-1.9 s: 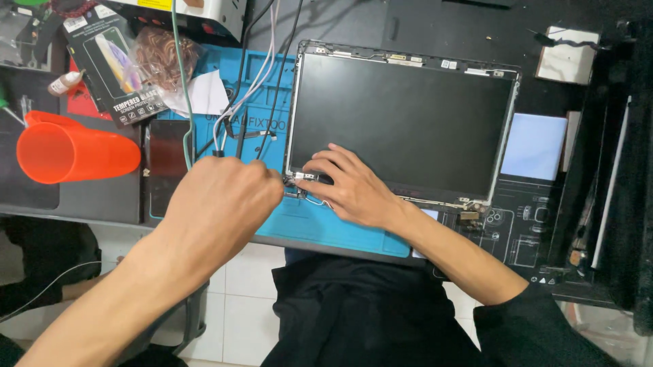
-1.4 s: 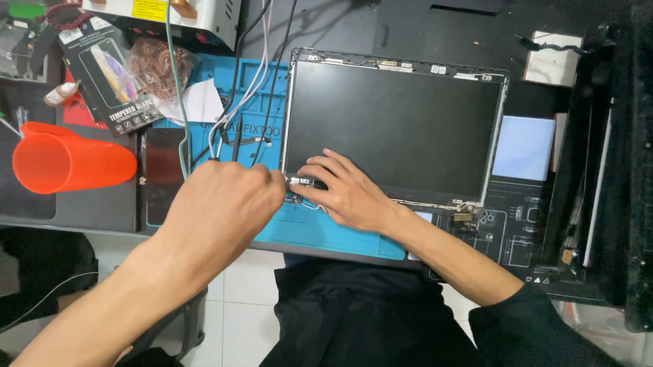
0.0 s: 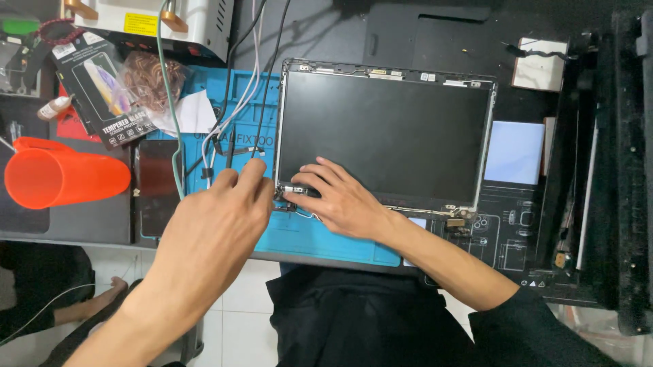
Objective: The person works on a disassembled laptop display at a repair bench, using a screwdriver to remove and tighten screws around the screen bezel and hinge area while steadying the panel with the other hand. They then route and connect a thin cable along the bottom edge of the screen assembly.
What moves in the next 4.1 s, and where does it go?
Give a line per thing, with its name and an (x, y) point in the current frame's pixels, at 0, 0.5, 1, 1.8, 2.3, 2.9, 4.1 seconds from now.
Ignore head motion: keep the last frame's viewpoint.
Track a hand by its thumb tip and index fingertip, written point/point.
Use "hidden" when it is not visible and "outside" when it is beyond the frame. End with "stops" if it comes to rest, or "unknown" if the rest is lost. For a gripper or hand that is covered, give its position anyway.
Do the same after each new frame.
black precision screwdriver with magnet on shaft: hidden hidden hidden hidden (250, 198) (243, 197) (241, 209)
left hand: (234, 224)/(251, 195) (241, 219)/(253, 200) (240, 223)/(255, 199) (231, 229)/(251, 198) (241, 215)/(228, 209) (235, 215)/(227, 199) (234, 215)/(227, 208)
right hand: (315, 210)/(286, 195) (310, 211)/(285, 192) (311, 212)/(287, 192) (308, 211)/(284, 192) (310, 209)/(288, 192) (308, 209)/(292, 190) (319, 194)/(303, 177)

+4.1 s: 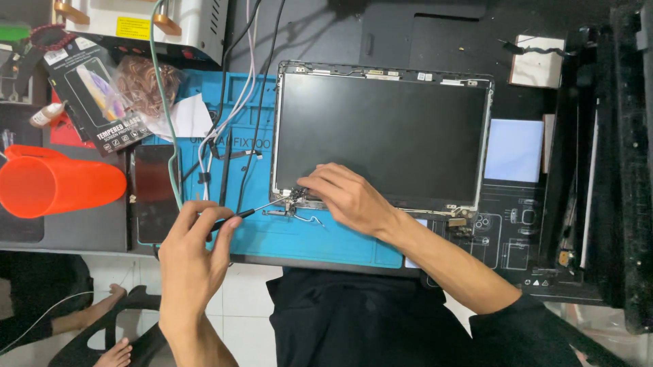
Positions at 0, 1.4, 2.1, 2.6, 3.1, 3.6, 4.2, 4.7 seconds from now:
black precision screwdriver with magnet on shaft: (243, 214) (261, 163) (248, 146) (376, 190) (427, 200) hidden hidden hidden
laptop display assembly: (383, 137) (383, 137) (369, 137) (365, 124) (374, 125) (375, 125) (378, 127) (372, 127)
left hand: (237, 220)/(229, 214) (251, 173)/(260, 174) (237, 158)/(246, 167) (362, 190)/(352, 184) (403, 201)/(404, 196) (435, 223)/(448, 211) (451, 228)/(457, 217) (468, 253)/(471, 240)
right hand: (320, 195)/(303, 180) (468, 175)/(493, 143) (464, 200)/(489, 161) (432, 229)/(452, 181) (428, 236)/(450, 187) (429, 237)/(451, 190) (430, 237)/(453, 192) (442, 239)/(450, 208)

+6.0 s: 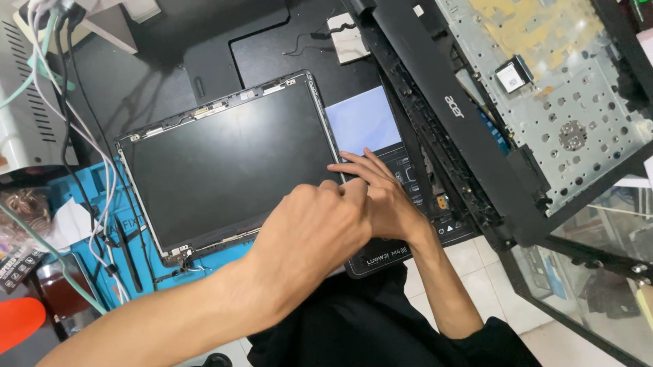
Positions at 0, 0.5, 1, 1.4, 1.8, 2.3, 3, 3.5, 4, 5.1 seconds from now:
black precision screwdriver with magnet on shaft: hidden hidden hidden hidden hidden hidden (325, 184) (309, 185) (313, 184) (272, 212)
left hand: (332, 221)/(331, 210) (324, 226)/(316, 218) (316, 225)/(319, 200) (311, 225)/(321, 202) (312, 225)/(316, 204) (303, 226)/(318, 203) (283, 214)/(294, 192) (273, 210)/(285, 187) (273, 207)/(288, 187) (262, 221)/(256, 213)
right hand: (344, 215)/(340, 195) (342, 217)/(332, 183) (348, 214)/(332, 183) (348, 214)/(331, 182) (344, 216)/(330, 180) (346, 217)/(333, 183) (342, 199)/(347, 176) (350, 189)/(352, 180) (351, 188)/(354, 182) (349, 191)/(343, 168)

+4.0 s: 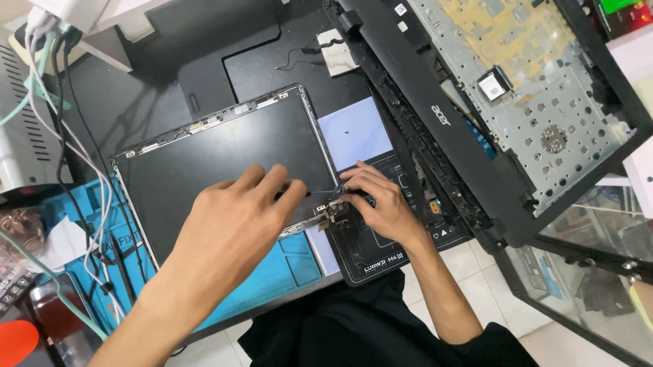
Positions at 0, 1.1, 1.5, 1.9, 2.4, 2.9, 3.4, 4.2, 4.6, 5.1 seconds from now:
black precision screwdriver with magnet on shaft: (307, 193) (268, 222) (277, 164) (294, 153) (278, 126) (282, 130) (286, 210) hidden hidden hidden
left hand: (268, 217)/(282, 197) (259, 232)/(253, 223) (268, 175)/(260, 168) (286, 162)/(279, 157) (269, 135)/(261, 130) (273, 139)/(265, 136) (260, 229)/(265, 218) (321, 230)/(321, 217) (322, 233)/(327, 215) (321, 235)/(321, 225)
right hand: (345, 196)/(348, 190) (344, 199)/(337, 177) (353, 189)/(350, 183) (350, 195)/(345, 188) (343, 199)/(341, 189) (348, 197)/(341, 188) (343, 204)/(340, 197) (344, 206)/(341, 198) (348, 208)/(338, 190) (346, 210)/(336, 193)

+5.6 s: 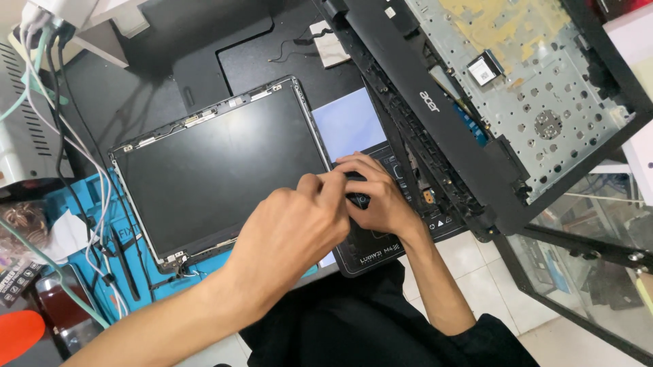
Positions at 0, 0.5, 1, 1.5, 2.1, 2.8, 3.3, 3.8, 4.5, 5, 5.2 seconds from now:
black precision screwdriver with magnet on shaft: hidden hidden hidden hidden hidden (321, 194) (289, 189) (288, 193) (223, 117) (254, 138) (271, 160)
left hand: (311, 216)/(308, 204) (302, 218)/(305, 203) (308, 219)/(313, 200) (306, 213)/(302, 207) (300, 210)/(296, 204) (283, 211)/(291, 192) (283, 198)/(261, 195) (280, 199)/(262, 193) (212, 121)/(205, 123) (236, 139)/(232, 135) (257, 162)/(253, 155)
right hand: (343, 200)/(336, 188) (343, 200)/(338, 192) (345, 201)/(332, 183) (342, 201)/(339, 193) (341, 201)/(338, 195) (339, 199)/(334, 189) (338, 196)/(339, 186) (336, 199)/(325, 181) (332, 197)/(329, 169) (348, 173)/(347, 149) (349, 171)/(347, 162)

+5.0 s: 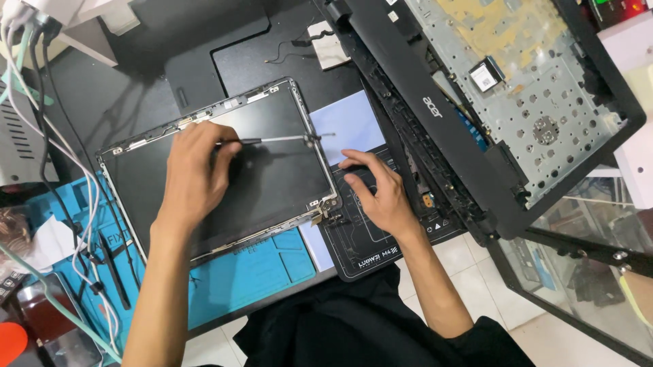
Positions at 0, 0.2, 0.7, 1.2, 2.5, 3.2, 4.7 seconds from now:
black precision screwdriver with magnet on shaft: (252, 141) (270, 163) (281, 174) (276, 173) (273, 183) (294, 204) hidden
left hand: (234, 143)/(230, 139) (255, 166)/(252, 159) (269, 177)/(260, 173) (265, 181)/(251, 177) (261, 185)/(253, 180) (266, 218)/(275, 207) (306, 232)/(301, 230)
right hand: (348, 176)/(347, 152) (348, 174)/(346, 164) (346, 183)/(334, 165) (347, 183)/(340, 159) (343, 185)/(341, 179) (345, 198)/(331, 192) (344, 206)/(335, 186)

